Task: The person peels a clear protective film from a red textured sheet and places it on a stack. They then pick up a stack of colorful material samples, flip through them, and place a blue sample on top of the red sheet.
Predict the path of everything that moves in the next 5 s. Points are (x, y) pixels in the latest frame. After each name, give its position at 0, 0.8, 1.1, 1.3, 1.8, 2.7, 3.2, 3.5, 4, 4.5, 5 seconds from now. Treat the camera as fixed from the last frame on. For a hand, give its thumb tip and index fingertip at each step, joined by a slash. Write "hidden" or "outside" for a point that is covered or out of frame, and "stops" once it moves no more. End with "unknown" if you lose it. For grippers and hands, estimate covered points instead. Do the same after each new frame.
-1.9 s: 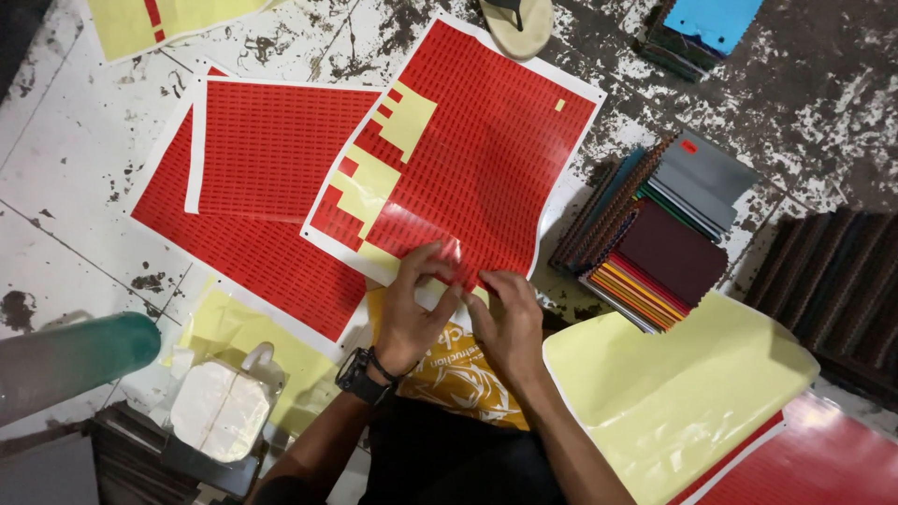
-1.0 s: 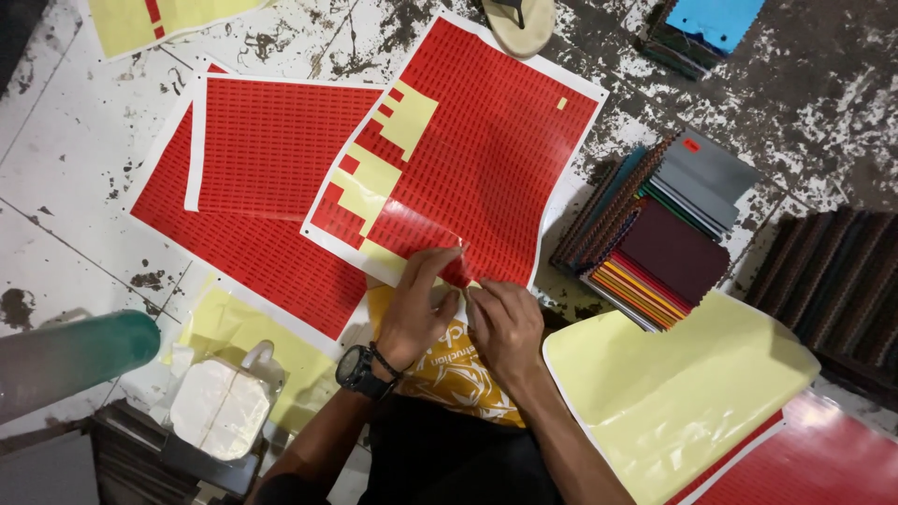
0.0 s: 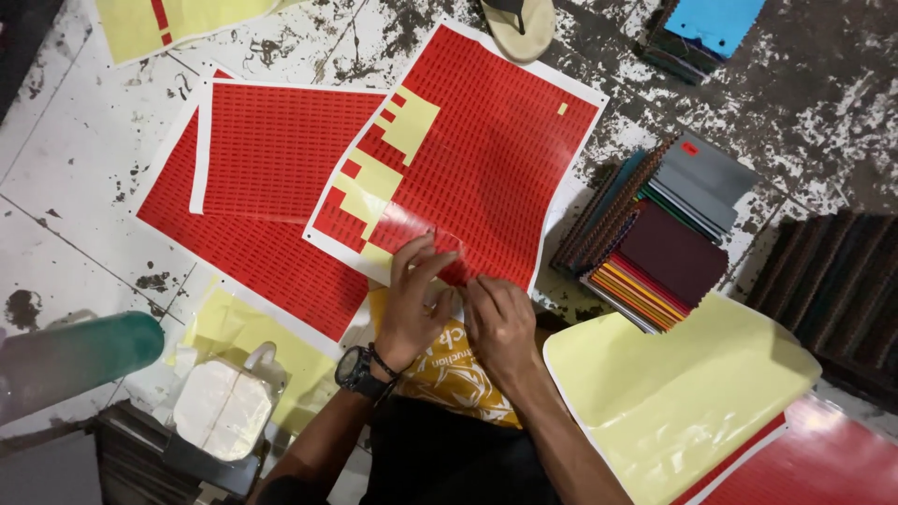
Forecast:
left hand: (450, 287)/(453, 252) (459, 299)/(436, 249) (441, 276)/(446, 252) (445, 280)/(451, 250) (445, 280)/(444, 247) (442, 280)/(446, 251) (442, 283)/(450, 252) (442, 282)/(449, 252) (442, 281)/(447, 252) (433, 269)/(403, 233) (432, 271)/(435, 230)
right hand: (464, 293)/(466, 283) (468, 314)/(477, 287) (456, 287)/(467, 267) (462, 288)/(464, 278) (463, 285)/(467, 277) (456, 288)/(468, 271) (457, 286)/(462, 280) (457, 285)/(462, 280) (457, 287)/(459, 286) (464, 309)/(478, 288) (467, 287)/(471, 277)

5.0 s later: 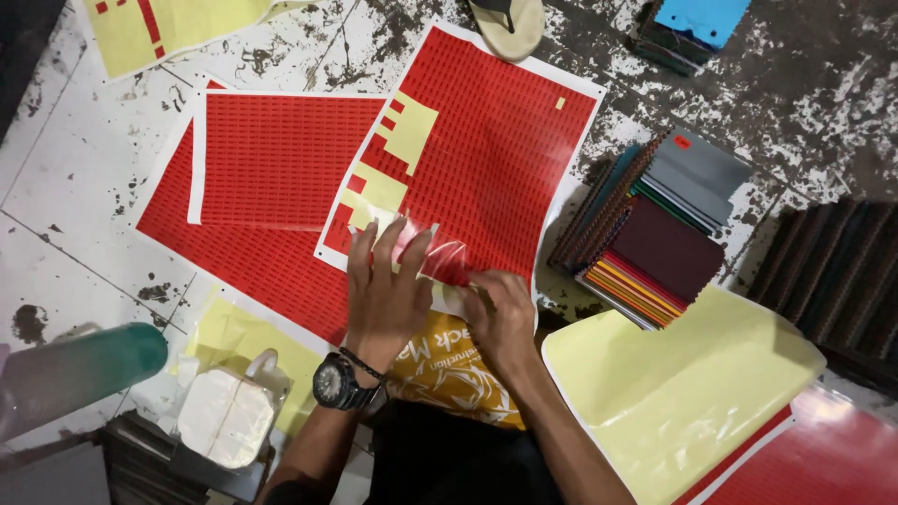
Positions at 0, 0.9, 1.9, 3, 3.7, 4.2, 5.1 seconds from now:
red sticker sheet, partly peeled: (460, 171) (476, 190) stops
small red sticker: hidden hidden (769, 187) (690, 143) (698, 143) hidden hidden
left hand: (426, 275)/(426, 234) (436, 222)/(445, 195) (767, 149)/(768, 178) (652, 137)/(673, 130) (648, 144)/(675, 148) (637, 133)/(658, 140) (647, 144)/(669, 145)
right hand: (461, 289)/(465, 279) (458, 336)/(473, 329) (780, 201)/(779, 194) (686, 171)/(712, 140) (680, 179)/(703, 148) (687, 158)/(681, 157) (690, 164)/(695, 158)

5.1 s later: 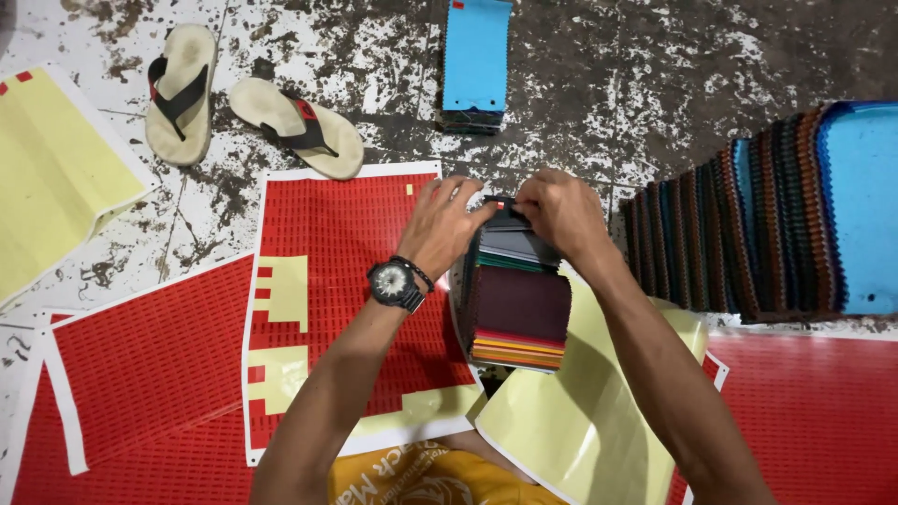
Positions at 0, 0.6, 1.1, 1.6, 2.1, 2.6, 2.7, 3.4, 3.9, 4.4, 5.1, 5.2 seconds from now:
small red sticker: hidden (473, 196) (500, 212) (499, 206) (499, 207) (497, 206) hidden hidden hidden hidden hidden hidden
left hand: (473, 215)/(490, 209) (457, 219)/(475, 178) (472, 229)/(496, 184) (460, 226)/(480, 213) (470, 222)/(489, 211) (455, 222)/(478, 198) (448, 215)/(465, 183) (475, 208)/(494, 176) (462, 221)/(484, 209) (474, 217)/(489, 210) (454, 202)/(467, 170) (464, 204)/(478, 172)
right hand: (521, 211)/(521, 204) (523, 244)/(526, 238) (511, 219)/(505, 218) (510, 211)/(503, 209) (507, 222)/(510, 214) (517, 203)/(529, 213) (523, 209)/(535, 221) (510, 217)/(507, 220) (509, 213)/(504, 213) (523, 213)/(523, 197) (511, 253)/(510, 241) (511, 233)/(508, 225)

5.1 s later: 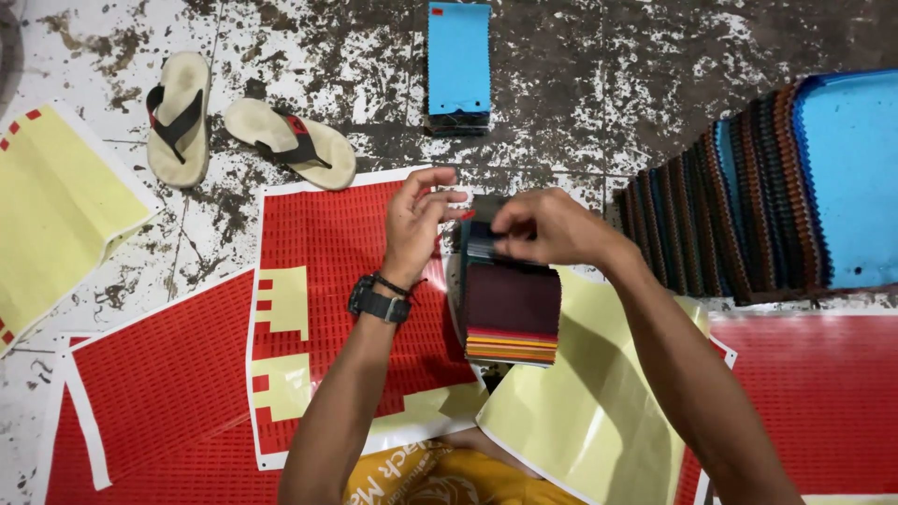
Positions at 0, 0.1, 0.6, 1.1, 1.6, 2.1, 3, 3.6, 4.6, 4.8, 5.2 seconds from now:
small red sticker: (467, 215) (479, 218) (484, 219) (489, 204) (489, 205) (488, 211) hidden hidden hidden hidden hidden
small red sticker: hidden hidden hidden hidden hidden hidden (482, 226) (488, 207) stops
left hand: (440, 204)/(451, 171) (450, 205)/(461, 172) (463, 208)/(476, 178) (447, 222)/(468, 210) (461, 220)/(482, 212) (442, 219)/(460, 206) (486, 175)/(494, 173) (456, 212)/(465, 204) (452, 222)/(469, 207) (452, 215)/(468, 201) (451, 211)/(467, 198)
right hand: (500, 250)/(498, 238) (497, 230)/(494, 223) (499, 223)/(496, 225) (499, 210)/(498, 208) (502, 217)/(506, 203) (512, 200)/(522, 210) (490, 230)/(485, 227) (499, 210)/(497, 212) (509, 199)/(519, 208) (507, 203)/(512, 200) (505, 201)/(517, 208)

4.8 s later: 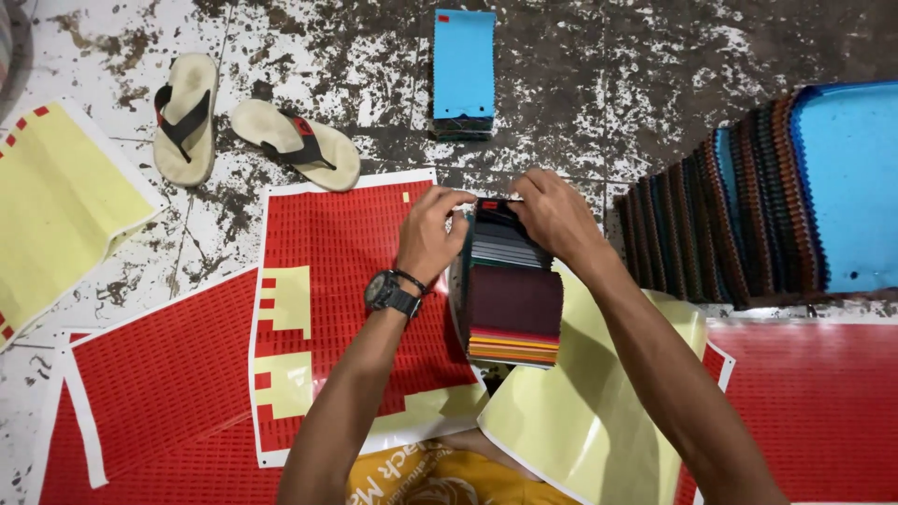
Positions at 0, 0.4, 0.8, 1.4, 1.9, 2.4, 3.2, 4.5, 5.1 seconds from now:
left hand: (457, 216)/(473, 202) (456, 212)/(472, 200) (480, 226)/(486, 232) (499, 161)/(513, 156) (464, 160)/(471, 154) (470, 213)/(479, 199) (490, 214)/(488, 203) (473, 215)/(487, 200) (482, 239)/(487, 194)
right hand: (511, 206)/(516, 203) (509, 204)/(521, 211) (506, 242)/(505, 239) (496, 231)/(491, 227) (502, 227)/(498, 228) (501, 213)/(501, 217) (509, 214)/(511, 198) (533, 274)/(491, 193) (531, 268)/(497, 198)

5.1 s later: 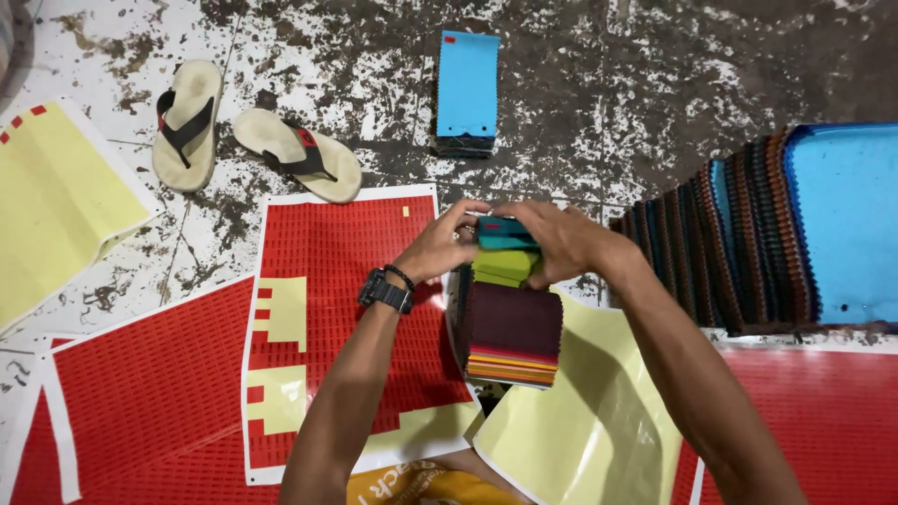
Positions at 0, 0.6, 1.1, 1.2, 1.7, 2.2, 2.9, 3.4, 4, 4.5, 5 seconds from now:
left hand: (483, 256)/(489, 211) (498, 243)/(491, 205) (485, 328)/(494, 246) (479, 333)/(505, 263) (469, 363)/(514, 296) (468, 329)/(504, 276) (498, 240)/(481, 203) (490, 237)/(477, 207) (470, 208)/(480, 204) (506, 238)/(484, 196) (505, 258)/(485, 204)
right hand: (530, 286)/(498, 216) (525, 249)/(512, 205) (533, 311)/(521, 285) (534, 322)/(519, 302) (522, 382)/(511, 373) (544, 321)/(541, 307) (544, 347)/(587, 311) (529, 376)/(537, 381) (580, 216)/(568, 202) (540, 241)/(593, 195) (556, 263)/(540, 234)

